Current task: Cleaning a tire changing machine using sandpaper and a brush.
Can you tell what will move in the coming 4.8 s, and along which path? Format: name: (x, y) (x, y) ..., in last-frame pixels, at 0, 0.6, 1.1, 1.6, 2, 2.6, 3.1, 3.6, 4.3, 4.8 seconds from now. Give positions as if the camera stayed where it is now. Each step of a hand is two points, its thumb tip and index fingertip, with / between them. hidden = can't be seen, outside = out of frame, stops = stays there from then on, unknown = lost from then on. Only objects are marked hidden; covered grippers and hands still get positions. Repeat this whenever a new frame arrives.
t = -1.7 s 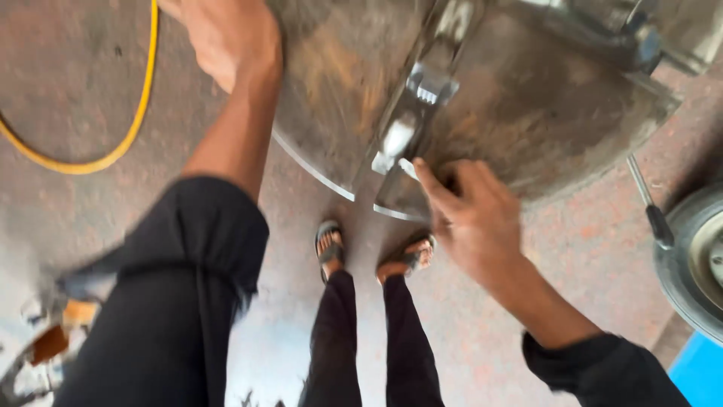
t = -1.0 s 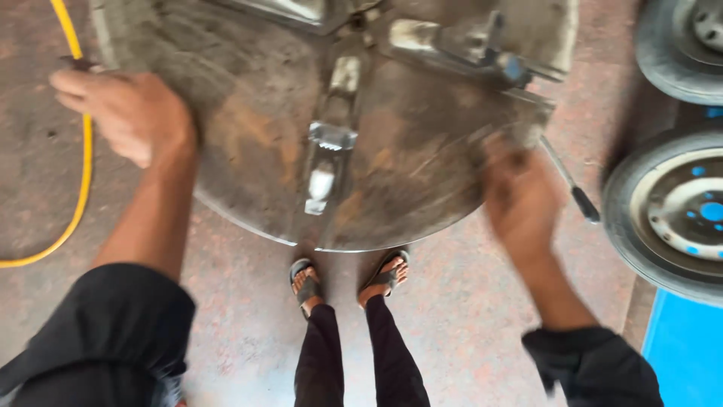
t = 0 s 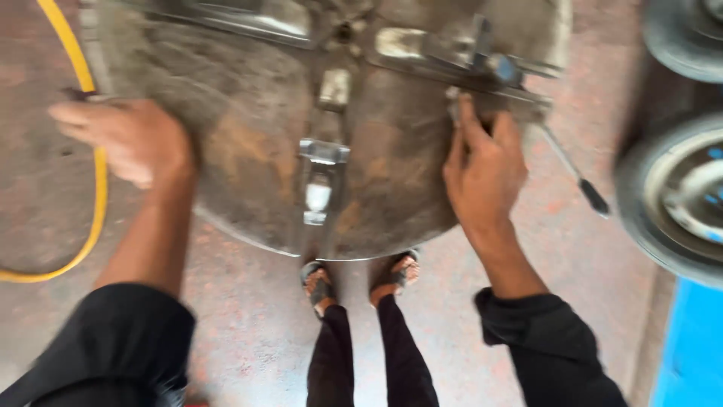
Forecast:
small metal-tipped brush with wooden handle: (454, 102) (444, 87) (386, 131) (389, 186) (433, 105) hidden hidden (371, 126) (382, 160) (350, 192)
folded maroon sandpaper: (75, 95) (87, 92) (103, 98) (109, 106) (98, 91) (110, 97) (103, 105) (97, 98) stops
left hand: (111, 103)/(77, 107) (116, 98)/(92, 101) (123, 96)/(110, 103) (131, 103)/(108, 103) (135, 102)/(113, 107) (127, 97)/(112, 102) (124, 98)/(102, 100) (132, 98)/(113, 104) (130, 89)/(106, 97) (125, 92)/(112, 101)
right hand: (449, 138)/(445, 103) (440, 124)/(429, 91) (427, 141)/(407, 110) (425, 180)/(416, 164) (430, 136)/(436, 118) (441, 202)/(430, 175) (403, 227)/(406, 210) (386, 148)/(375, 114) (379, 155)/(368, 135) (374, 197)/(362, 177)

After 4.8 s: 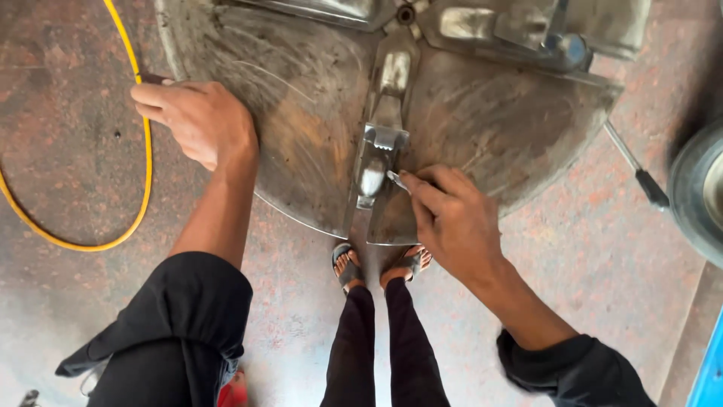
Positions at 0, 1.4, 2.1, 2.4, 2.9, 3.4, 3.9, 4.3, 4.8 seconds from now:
small metal-tipped brush with wooden handle: (398, 181) (370, 168) (367, 155) (367, 145) (302, 142) (277, 133) (280, 66) (383, 47) hidden
folded maroon sandpaper: (152, 79) hidden hidden hidden hidden hidden hidden hidden (160, 15)
left hand: (175, 77)/(164, 87) outside/(140, 10) outside/(190, 37) outside/(178, 16) (182, 25)/outside outside outside/(167, 2) outside/(186, 4) outside
right hand: (421, 186)/(410, 166) (374, 162)/(371, 168) (373, 151)/(365, 163) (358, 140)/(354, 150) (389, 138)/(375, 143) (354, 140)/(340, 146) (353, 99)/(344, 102) (370, 25)/(364, 38) (317, 3)/(331, 11)

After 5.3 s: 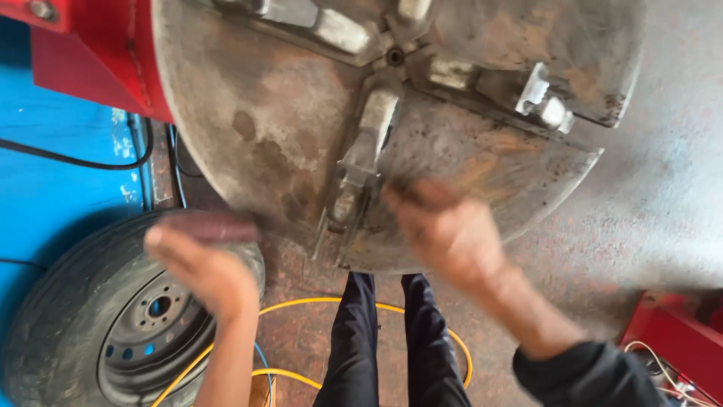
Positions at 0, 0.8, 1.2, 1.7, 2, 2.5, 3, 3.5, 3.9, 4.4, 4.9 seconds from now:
small metal-tipped brush with wooden handle: hidden hidden (367, 219) (192, 165) (166, 157) (342, 90) (217, 82) (208, 135) (213, 135) (226, 79) (214, 73)
folded maroon sandpaper: (209, 227) (248, 161) (208, 146) (208, 146) (329, 173) (496, 210) (488, 178) (481, 174) stops
left hand: (154, 233)/(184, 222) (235, 137)/(194, 130) (285, 250)/(281, 201) (201, 193)/(194, 175) (177, 154)/(173, 136) (333, 93)/(342, 85) (316, 121)/(324, 124) (297, 156)/(321, 150) (305, 159)/(322, 152) (313, 120)/(341, 103) (310, 102)/(331, 91)
right hand: (402, 196)/(387, 175) (418, 198)/(409, 190) (358, 241)/(366, 230) (347, 234)/(346, 210) (249, 205)/(233, 146) (490, 219)/(505, 203) (490, 205)/(499, 184) (483, 182)/(497, 170) (481, 185)/(503, 163) (480, 184)/(494, 170) (482, 186)/(493, 174)

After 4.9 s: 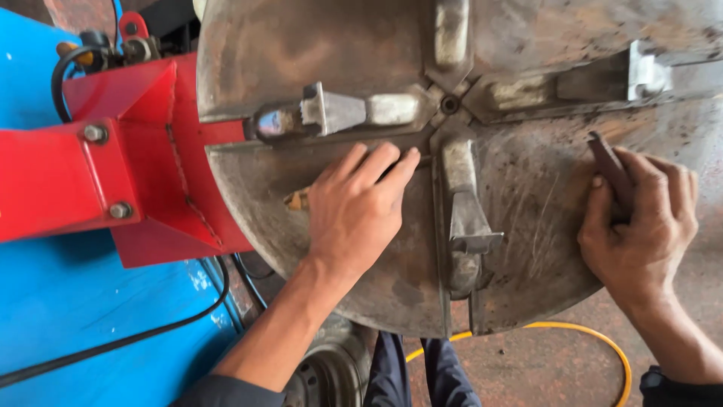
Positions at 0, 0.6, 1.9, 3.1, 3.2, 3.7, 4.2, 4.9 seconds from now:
small metal-tipped brush with wooden handle: (300, 199) (308, 282) (273, 161) (329, 149) (307, 149) (281, 157) (291, 175) (215, 151)
left hand: (396, 183)/(412, 163) (407, 263)/(422, 249) (288, 173)/(287, 176) (341, 160)/(329, 141) (326, 159)/(315, 142) (307, 169)/(293, 141) (286, 188)/(282, 174) (235, 172)/(232, 175)
right hand: (606, 180)/(618, 164) (612, 180)/(625, 164) (607, 183)/(613, 164) (611, 180)/(626, 165) (611, 180)/(627, 165) (611, 185)/(623, 167) (596, 178)/(613, 156) (597, 183)/(599, 147)

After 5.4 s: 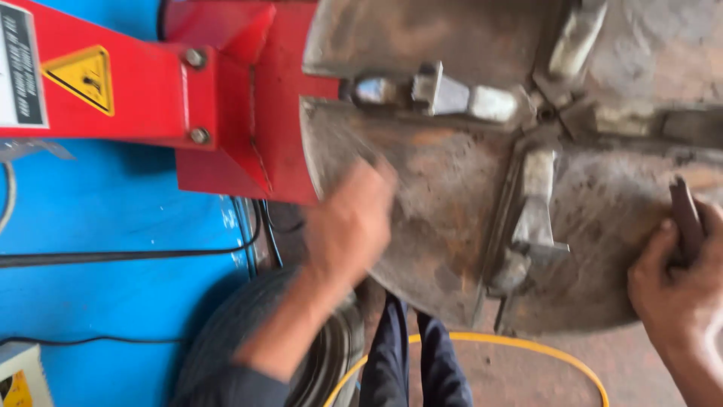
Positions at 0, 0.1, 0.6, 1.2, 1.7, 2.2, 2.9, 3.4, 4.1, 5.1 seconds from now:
small metal-tipped brush with wooden handle: (382, 167) (339, 127) (428, 141) (491, 153) (485, 132) (407, 174) (385, 216) (402, 231) hidden hidden
left hand: (379, 183)/(383, 176) (354, 148)/(350, 147) (439, 148)/(438, 145) (480, 164)/(491, 142) (475, 156)/(493, 141) (405, 183)/(418, 173) (385, 225)/(388, 221) (382, 223)/(389, 215) (388, 221)/(381, 214) (416, 296)/(420, 282)
right hand: (667, 228)/(687, 211) (664, 232)/(689, 219) (675, 244)/(692, 224) (669, 230)/(687, 217) (669, 230)/(690, 216) (672, 241)/(689, 224) (669, 227)/(690, 209) (669, 230)/(693, 213) (668, 235)/(690, 219) (671, 227)/(695, 207)

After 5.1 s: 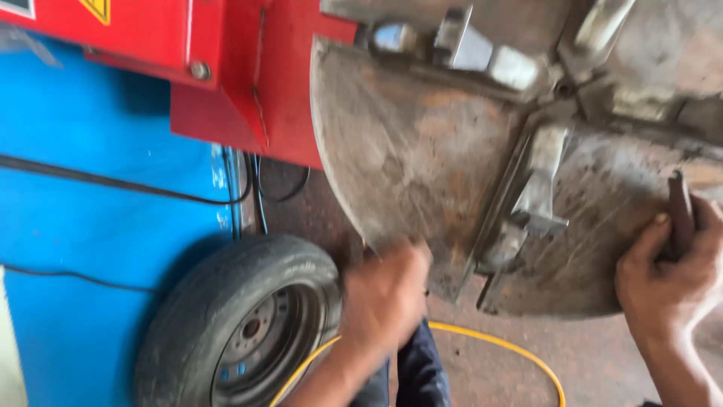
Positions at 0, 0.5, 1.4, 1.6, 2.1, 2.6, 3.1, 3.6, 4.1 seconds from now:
folded maroon sandpaper: (680, 213) (675, 202) (662, 212) (669, 206) (663, 216) (663, 215) (665, 209) (675, 206) (668, 204)
left hand: (403, 254)/(410, 240) (423, 238)/(424, 232) (442, 250)/(461, 230) (440, 239)/(462, 220) (453, 220)/(474, 199) (475, 167)/(488, 158) (501, 124)/(522, 124) (524, 119)/(546, 107) (514, 107)/(538, 103)
right hand: (664, 215)/(691, 197) (665, 237)/(685, 215) (657, 229)/(680, 207) (656, 231)/(677, 211) (654, 225)/(676, 211) (657, 225)/(675, 212) (655, 220)/(677, 204) (660, 218)/(687, 201) (657, 216)/(682, 199)

